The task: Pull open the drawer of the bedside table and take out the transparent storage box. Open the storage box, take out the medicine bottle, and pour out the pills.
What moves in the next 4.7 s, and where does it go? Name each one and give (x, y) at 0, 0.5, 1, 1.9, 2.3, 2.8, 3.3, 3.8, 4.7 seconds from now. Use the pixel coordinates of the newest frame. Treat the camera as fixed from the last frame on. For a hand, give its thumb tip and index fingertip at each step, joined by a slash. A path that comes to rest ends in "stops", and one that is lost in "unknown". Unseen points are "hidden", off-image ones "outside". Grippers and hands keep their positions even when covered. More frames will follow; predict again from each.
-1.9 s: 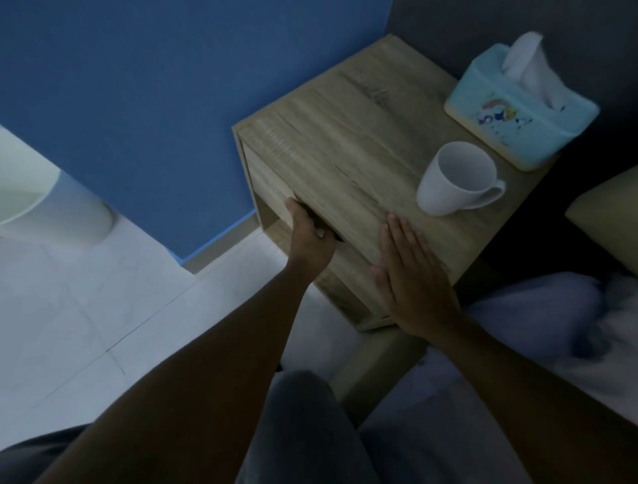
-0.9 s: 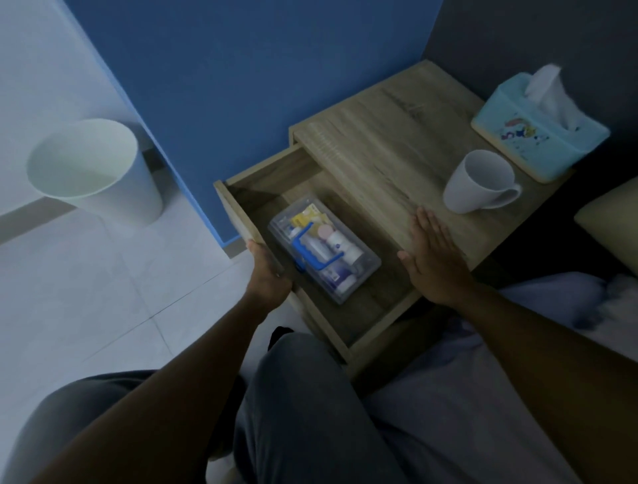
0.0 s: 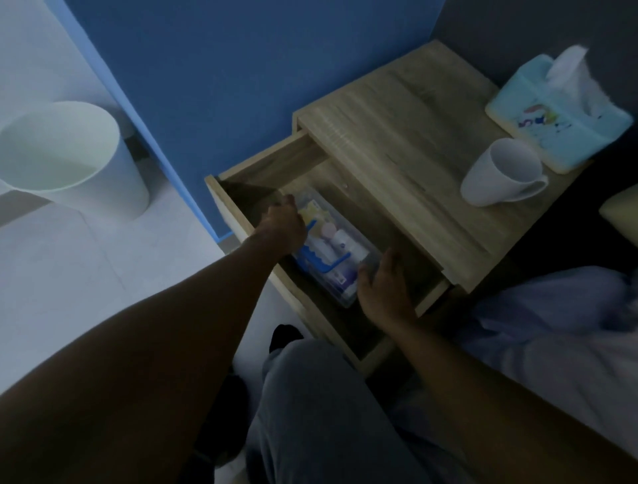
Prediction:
transparent storage box with blue handle: (329, 247) (332, 236) (369, 130) (375, 98) (373, 95) (372, 97) (382, 91) (384, 94) (388, 95)
left hand: (304, 221)/(297, 205) (302, 190)/(290, 192) (310, 58)/(287, 57) (321, 89)/(302, 83) (361, 100)/(345, 112) (351, 132)/(346, 120) (324, 131)/(322, 73) (314, 131)/(323, 73) (319, 127)/(333, 73)
right hand: (361, 264)/(391, 243) (371, 252)/(391, 240) (435, 119)/(455, 112) (409, 102)/(440, 73) (399, 139)/(436, 68) (399, 142)/(436, 69) (443, 68)/(457, 16) (464, 55)/outside (412, 46)/(402, 18)

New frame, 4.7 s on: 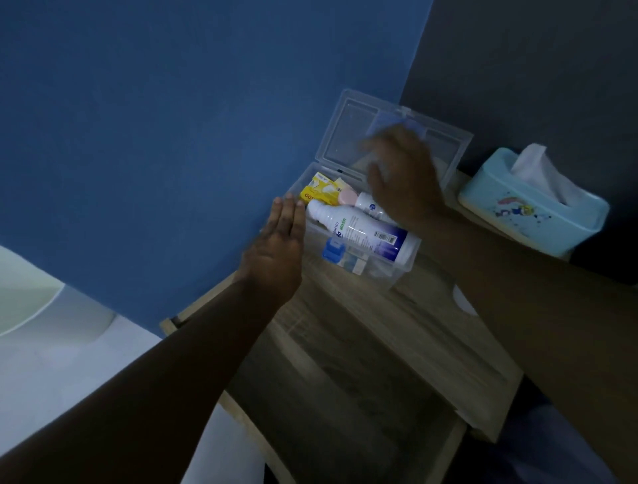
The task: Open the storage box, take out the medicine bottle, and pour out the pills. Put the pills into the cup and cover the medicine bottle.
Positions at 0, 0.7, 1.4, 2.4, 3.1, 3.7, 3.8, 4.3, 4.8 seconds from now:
small clear pill bottle: hidden (368, 195) (426, 306) (447, 316) (420, 325) (427, 335) stops
pink bottle cap: (347, 197) (372, 183) (478, 321) (497, 309) (475, 370) (470, 372) stops
white mug: (467, 299) (467, 299) (467, 299) (467, 299) (467, 299) (467, 299) (467, 299) (493, 283) (484, 281)
left hand: (289, 251)/(297, 197) (294, 269)/(305, 202) (434, 294)/(464, 288) (444, 331)/(450, 308) (441, 336)/(427, 315) (444, 355)/(430, 321) (439, 364)/(430, 320) (379, 355)/(391, 304) (385, 354)/(391, 301)
right hand: (376, 166)/(362, 141) (370, 192)/(358, 176) (469, 329)/(441, 286) (509, 339)/(480, 283) (475, 374)/(490, 389) (469, 389)/(474, 357) (471, 392)/(479, 355) (513, 300)/(529, 256) (480, 304)/(500, 242)

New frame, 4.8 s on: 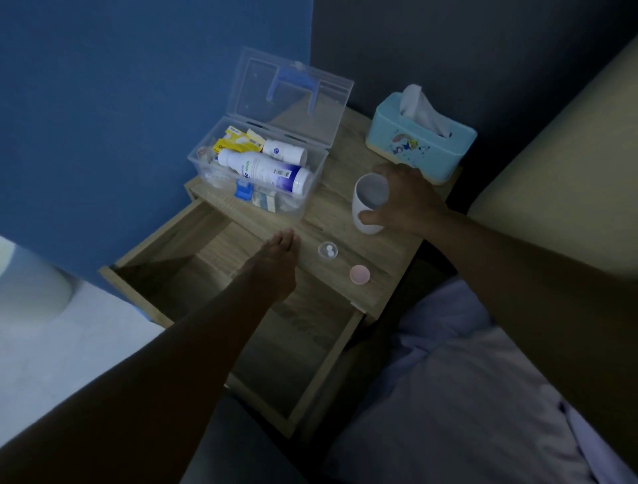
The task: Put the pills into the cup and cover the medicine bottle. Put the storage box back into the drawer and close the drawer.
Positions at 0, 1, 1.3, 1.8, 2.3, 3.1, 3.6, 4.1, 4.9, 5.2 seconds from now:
transparent storage box with blue handle: (263, 158) (263, 158) (263, 158) (258, 154) (252, 154) (256, 160) (257, 161) (247, 156) stops
white mug: (372, 204) (361, 227) stops
left hand: (292, 268)/(296, 228) (277, 256)/(282, 239) (237, 220)/(214, 171) (220, 207)/(209, 151) (211, 186)/(196, 147) (212, 164)/(204, 128) (207, 131)/(202, 132) (219, 156)/(206, 164) (248, 177)/(241, 179) (251, 184)/(244, 178)
right hand: (358, 217)/(375, 167) (333, 199)/(365, 156) (341, 132)/(342, 127) (342, 72)/(322, 97) (291, 131)/(310, 120) (281, 184)/(293, 150) (298, 153)/(320, 146) (282, 161)/(296, 132) (284, 166)/(302, 141) (284, 166)/(300, 141)

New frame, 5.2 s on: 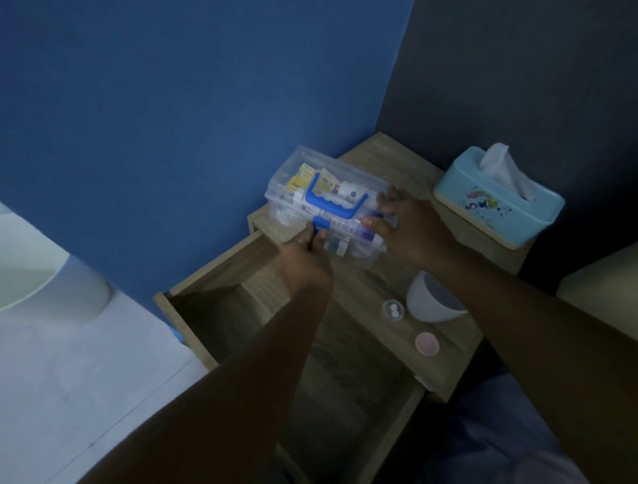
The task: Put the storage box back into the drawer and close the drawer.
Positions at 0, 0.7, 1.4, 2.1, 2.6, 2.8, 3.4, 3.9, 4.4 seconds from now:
wooden drawer: (299, 359) (299, 359) (299, 359) (299, 359) (299, 359) (299, 359) (299, 359) (299, 347) (317, 324)
transparent storage box with blue handle: (331, 206) (332, 203) (332, 211) (285, 368) (296, 363) (295, 358) (298, 386) stops
left hand: (326, 231)/(317, 222) (295, 232)/(285, 212) (272, 181)/(267, 174) (235, 288)/(232, 278) (273, 315)/(262, 306) (269, 313)/(260, 301) (239, 363)/(180, 314) (268, 371)/(235, 330) (316, 324)/(274, 290)
right hand: (364, 217)/(380, 191) (371, 210)/(382, 192) (376, 210)/(390, 207) (343, 361)/(370, 337) (338, 376)/(365, 356) (335, 373)/(361, 352) (416, 401)/(409, 368) (434, 430)/(426, 384) (426, 428)/(421, 381)

